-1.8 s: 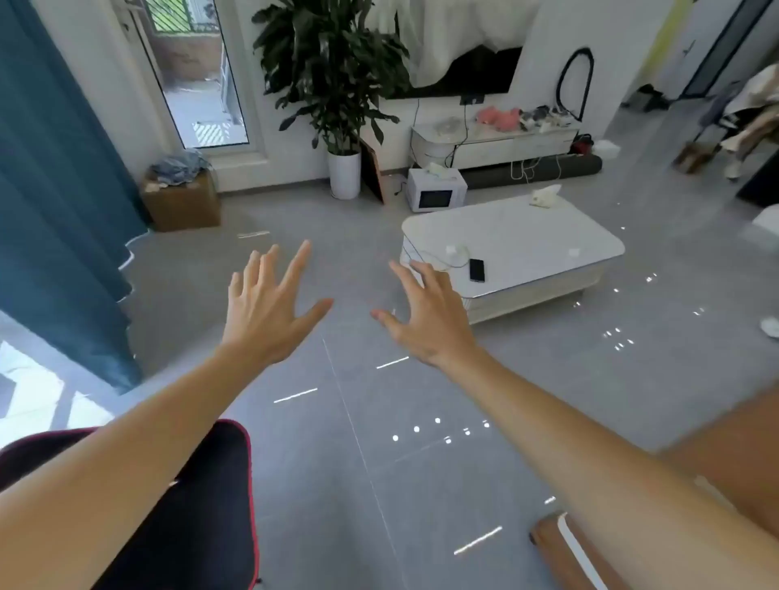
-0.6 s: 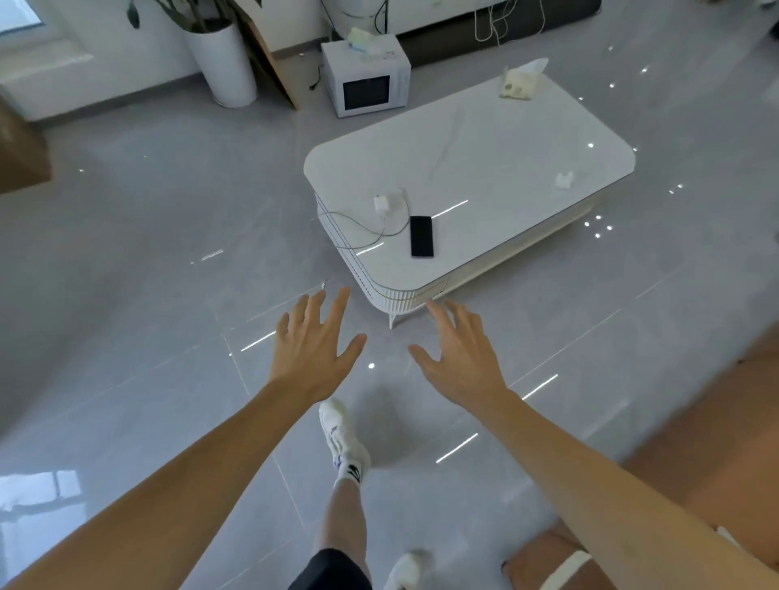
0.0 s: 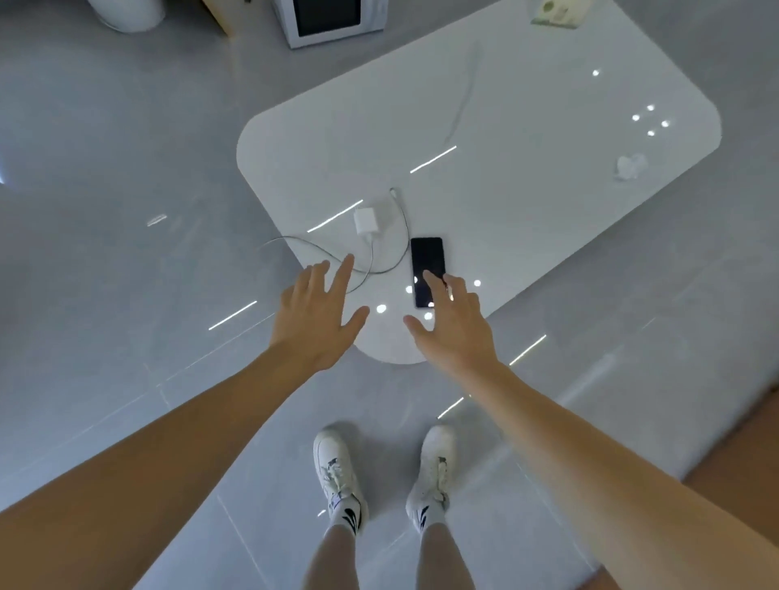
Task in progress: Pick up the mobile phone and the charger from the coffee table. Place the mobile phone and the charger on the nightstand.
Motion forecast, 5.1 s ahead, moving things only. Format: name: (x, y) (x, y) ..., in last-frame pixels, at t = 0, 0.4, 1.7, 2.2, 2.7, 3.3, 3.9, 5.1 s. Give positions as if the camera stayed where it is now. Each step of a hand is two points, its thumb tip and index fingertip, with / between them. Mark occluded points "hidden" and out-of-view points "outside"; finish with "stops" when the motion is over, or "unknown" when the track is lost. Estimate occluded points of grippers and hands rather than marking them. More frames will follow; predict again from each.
black mobile phone: (428, 269) (428, 269) (444, 276) (416, 264) outside hidden hidden outside
white charger plug: (366, 221) (366, 221) (355, 220) (183, 249) hidden hidden hidden outside
white charging cable: (369, 273) (369, 273) (383, 251) (299, 279) hidden hidden hidden hidden
left hand: (364, 305)/(344, 255) (382, 243)/(354, 213) (367, 220)/(348, 209) (206, 232)/(153, 219) unknown
right hand: (409, 314)/(430, 271) (408, 271)/(432, 238) (416, 260)/(431, 242) (353, 262)/(364, 207) unknown

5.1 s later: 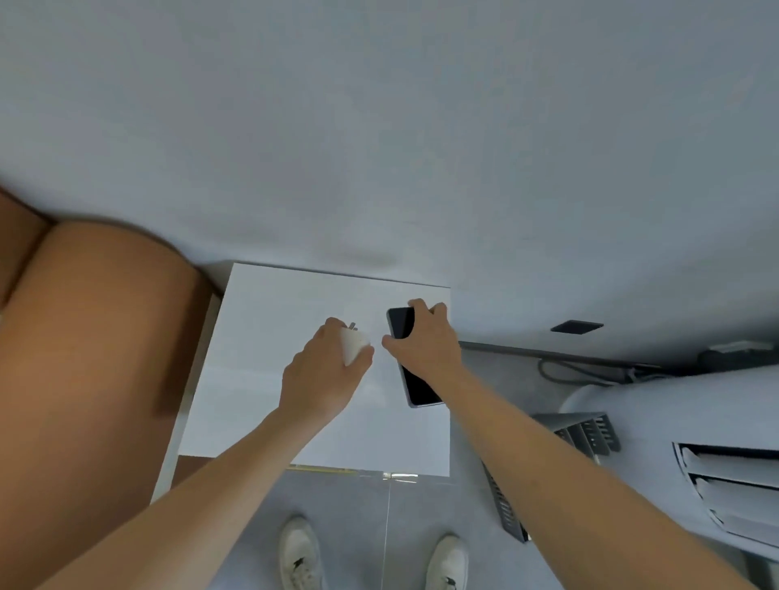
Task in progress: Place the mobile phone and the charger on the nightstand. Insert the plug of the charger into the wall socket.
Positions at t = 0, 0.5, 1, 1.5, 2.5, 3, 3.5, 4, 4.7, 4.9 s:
black mobile phone: (415, 356) (385, 329) (379, 323) stops
white charger plug: (353, 344) (346, 345) (342, 338) (353, 341) (566, 392) (584, 391) (585, 368) (577, 347) (576, 336) (576, 335)
white charging cable: hidden hidden hidden (311, 445) (485, 456) (435, 397) (464, 347) (492, 326) stops
left hand: (366, 343)/(345, 332) (356, 342)/(338, 339) (355, 334)/(335, 335) (373, 336)/(350, 336) (493, 463)/(473, 476) (440, 410)/(427, 417) (472, 375)/(463, 373) (504, 360)/(488, 366) (502, 358)/(480, 363) (501, 357)/(474, 359)
right hand: (386, 338)/(411, 308) (365, 315)/(392, 295) (357, 300)/(390, 291) (359, 317)/(365, 340) (545, 392)/(553, 386) (567, 393)/(571, 387) (573, 368)/(581, 367) (569, 346)/(573, 347) (567, 332)/(570, 334) (569, 331)/(570, 335)

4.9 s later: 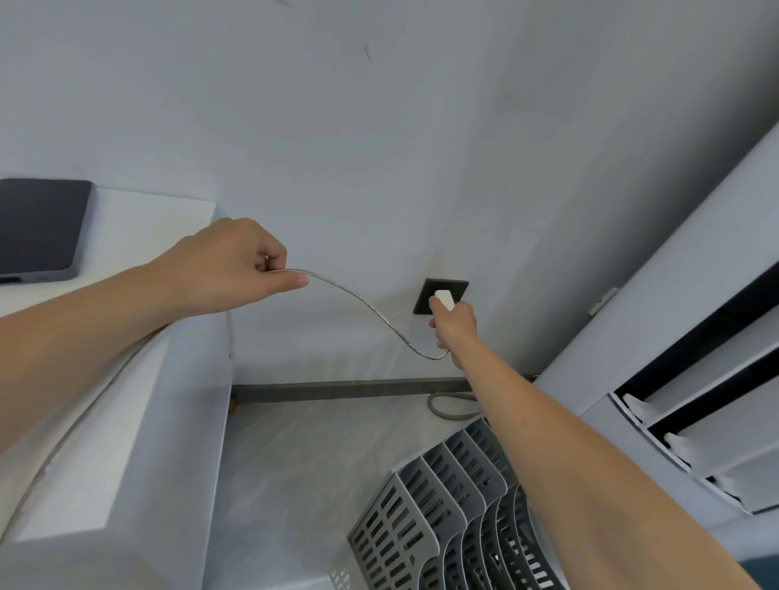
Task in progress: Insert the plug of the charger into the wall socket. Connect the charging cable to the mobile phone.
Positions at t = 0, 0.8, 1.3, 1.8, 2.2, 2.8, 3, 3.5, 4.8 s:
black mobile phone: (39, 230) (39, 230) (39, 230) (39, 230) (39, 230) (39, 230) (39, 230) (39, 230) (62, 236)
white charging cable: (309, 274) (314, 271) (309, 273) (297, 266) (169, 273) (88, 297) (87, 297) (91, 296) outside
left hand: (305, 275)/(254, 286) (311, 270)/(252, 279) (306, 275)/(259, 290) (293, 278)/(279, 275) (111, 288)/(108, 284) (19, 308)/(69, 315) (17, 304)/(68, 311) (28, 305)/(62, 310) outside/(85, 251)
right hand: (433, 298)/(439, 310) (433, 292)/(438, 305) (428, 295)/(453, 298) (323, 283)/(316, 284) (296, 275)/(290, 278) (197, 583)/(211, 551) outside outside (26, 285)/(39, 312)

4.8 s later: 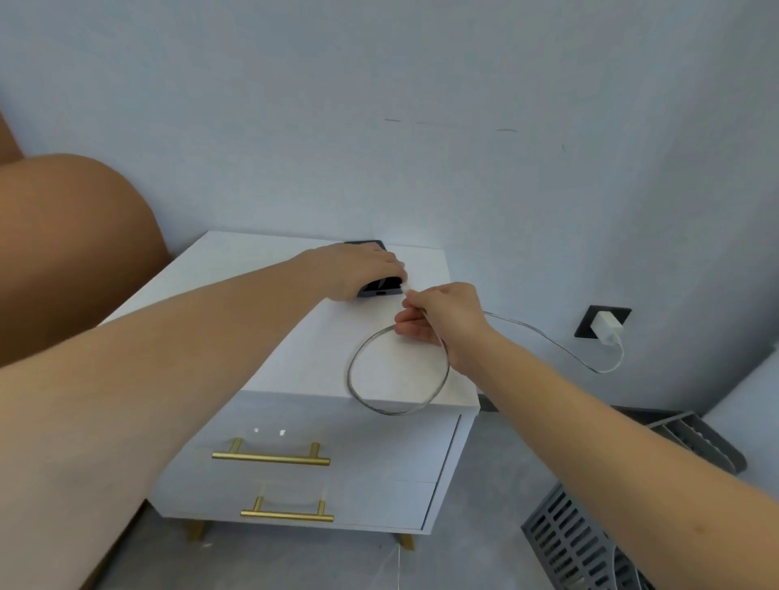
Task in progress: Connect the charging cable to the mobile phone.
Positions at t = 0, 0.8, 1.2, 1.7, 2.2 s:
black mobile phone: (377, 273) (392, 269) (398, 273) (397, 279) (399, 286)
white charging cable: (389, 412) (387, 413) (384, 410) (382, 407) (365, 402)
left hand: (359, 284)/(401, 279) (371, 281)/(412, 266) (372, 282)/(416, 267) (372, 291)/(413, 273) (374, 285)/(421, 286)
right hand: (407, 294)/(405, 308) (410, 299)/(407, 308) (415, 300)/(411, 310) (413, 301)/(411, 311) (417, 310)/(411, 323)

